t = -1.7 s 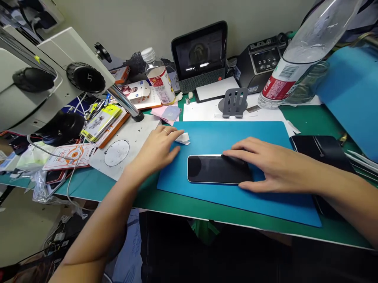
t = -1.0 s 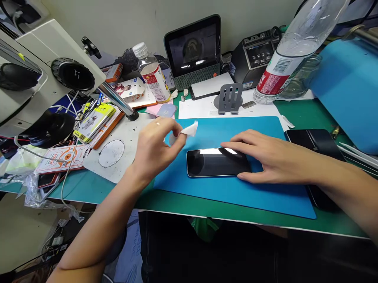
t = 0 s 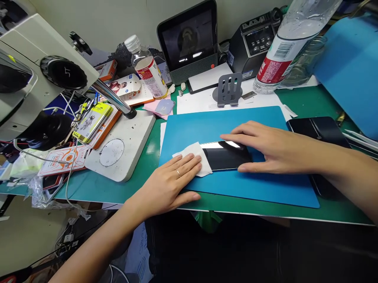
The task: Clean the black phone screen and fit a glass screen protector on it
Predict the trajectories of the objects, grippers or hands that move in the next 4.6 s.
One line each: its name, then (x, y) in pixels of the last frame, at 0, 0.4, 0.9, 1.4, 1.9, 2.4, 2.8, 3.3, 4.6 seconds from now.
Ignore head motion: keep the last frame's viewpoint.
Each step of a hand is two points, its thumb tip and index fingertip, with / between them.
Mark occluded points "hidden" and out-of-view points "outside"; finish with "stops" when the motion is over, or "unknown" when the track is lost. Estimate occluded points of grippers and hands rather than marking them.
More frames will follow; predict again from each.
white cleaning wipe: (196, 159) (202, 156) (195, 156) (199, 158) (204, 153) (210, 160) (226, 162) (203, 169) (237, 167)
left hand: (198, 195)/(203, 166) (213, 206)/(215, 160) (210, 205)/(205, 159) (219, 205)/(209, 159) (223, 197)/(214, 157) (229, 181)/(214, 141) (255, 191)/(229, 142) (222, 202)/(209, 153) (274, 202)/(239, 148)
right hand: (238, 168)/(219, 137) (248, 154)/(220, 131) (251, 153)/(220, 130) (256, 148)/(221, 127) (266, 142)/(224, 122) (271, 142)/(225, 123) (274, 141)/(226, 122) (272, 141)/(224, 123) (271, 139)/(231, 107)

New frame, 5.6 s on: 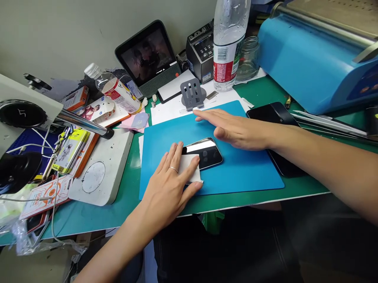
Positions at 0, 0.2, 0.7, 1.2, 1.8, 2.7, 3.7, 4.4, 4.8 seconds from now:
white cleaning wipe: (189, 167) (201, 161) (191, 168) (209, 156) (207, 152) (210, 161) (216, 158) (187, 155) (171, 154)
left hand: (200, 182)/(198, 157) (212, 175)/(209, 150) (201, 181)/(199, 154) (225, 169)/(210, 136) (215, 167)/(211, 137) (227, 180)/(206, 140) (238, 171)/(204, 138) (194, 160)/(194, 141) (168, 147)/(172, 145)
right hand: (218, 133)/(188, 111) (219, 134)/(188, 112) (216, 130)/(190, 113) (220, 129)/(189, 114) (223, 128)/(190, 112) (222, 124)/(190, 112) (226, 118)/(193, 109) (219, 118)/(192, 108) (190, 123)/(201, 131)

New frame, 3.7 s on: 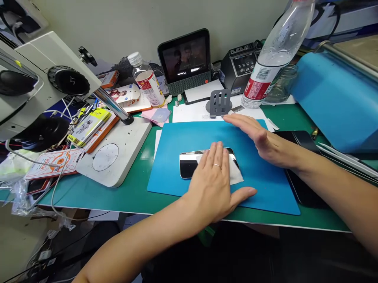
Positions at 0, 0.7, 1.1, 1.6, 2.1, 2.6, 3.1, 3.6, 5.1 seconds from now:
white cleaning wipe: (233, 171) (203, 160) (190, 155) (200, 157) (214, 164) (211, 157) (216, 163) (199, 154) (209, 162)
left hand: (255, 188)/(224, 148) (211, 167)/(213, 148) (190, 148)/(192, 147) (200, 179)/(204, 158) (215, 194)/(224, 166) (217, 178)/(219, 154) (221, 191)/(225, 163) (203, 172)/(209, 154) (203, 177)/(216, 168)
right hand: (262, 134)/(221, 118) (255, 134)/(221, 117) (224, 131)/(229, 141) (230, 131)/(229, 141) (224, 143)/(223, 149) (224, 134)/(221, 137) (224, 132)/(222, 137) (225, 132)/(223, 137) (224, 136)/(219, 138)

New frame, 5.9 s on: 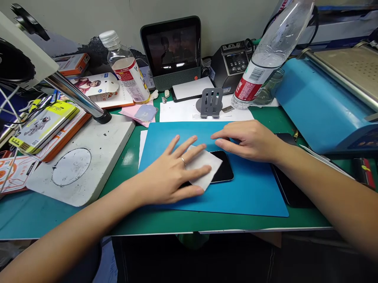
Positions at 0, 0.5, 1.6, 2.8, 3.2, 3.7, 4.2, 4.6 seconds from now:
white cleaning wipe: (202, 166) (189, 153) (179, 137) (167, 133) stops
black smartphone: (206, 168) (206, 168) (206, 168) (206, 168) (206, 158) (200, 160) (196, 166) (190, 158)
left hand: (202, 192)/(211, 170) (190, 168)/(195, 152) (163, 147)/(173, 144) (188, 192)/(182, 152) (191, 194)/(187, 138) (197, 193)/(195, 140) (201, 196)/(195, 139) (198, 185)/(184, 135)
right hand: (217, 140)/(212, 141) (216, 141)/(212, 141) (202, 181)/(192, 152) (204, 179)/(195, 153) (205, 174)/(195, 142) (203, 171)/(194, 139) (207, 174)/(193, 137) (182, 135)/(171, 138)

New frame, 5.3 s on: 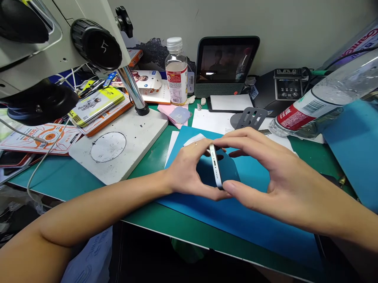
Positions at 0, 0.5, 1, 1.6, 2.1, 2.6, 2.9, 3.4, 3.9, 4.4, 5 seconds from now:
black smartphone: (217, 167) (220, 173) (221, 176) (221, 175) (219, 175) (220, 177) (221, 179) stops
left hand: (233, 196)/(225, 150) (234, 205)/(228, 154) (232, 206)/(231, 155) (232, 207)/(229, 155) (233, 205)/(229, 156) (232, 209)/(228, 157) (232, 210)/(229, 157) (232, 211)/(230, 159) (232, 208)/(230, 161) (233, 209)/(230, 160) (232, 212)/(232, 160)
right hand: (226, 177)/(209, 145) (229, 182)/(212, 150) (230, 185)/(212, 151) (230, 185)/(212, 151) (232, 183)/(212, 152) (225, 188)/(213, 153) (228, 190)/(215, 158) (227, 193)/(219, 164) (231, 191)/(222, 163) (232, 192)/(220, 162) (234, 194)/(221, 164)

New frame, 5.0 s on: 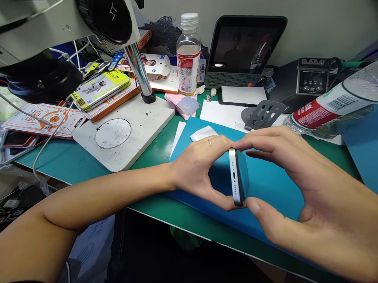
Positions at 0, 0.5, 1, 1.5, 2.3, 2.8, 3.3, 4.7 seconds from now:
black smartphone: (236, 177) (235, 177) (234, 175) (230, 174) (228, 169) (226, 165) (221, 156) (232, 190)
clear glass screen protector: (245, 176) (244, 176) (244, 175) (242, 173) (242, 171) (243, 169) (281, 143) (274, 153)
left hand: (243, 209)/(250, 155) (244, 209)/(248, 154) (243, 208)/(249, 153) (240, 204)/(246, 153) (238, 202)/(243, 150) (239, 196)/(237, 150) (237, 188)/(234, 148) (214, 146)/(211, 135)
right hand: (249, 191)/(238, 159) (248, 193)/(233, 153) (247, 192)/(232, 150) (236, 191)/(230, 147) (235, 192)/(233, 144) (242, 190)/(239, 143) (271, 163)/(272, 116) (305, 157)/(304, 118)

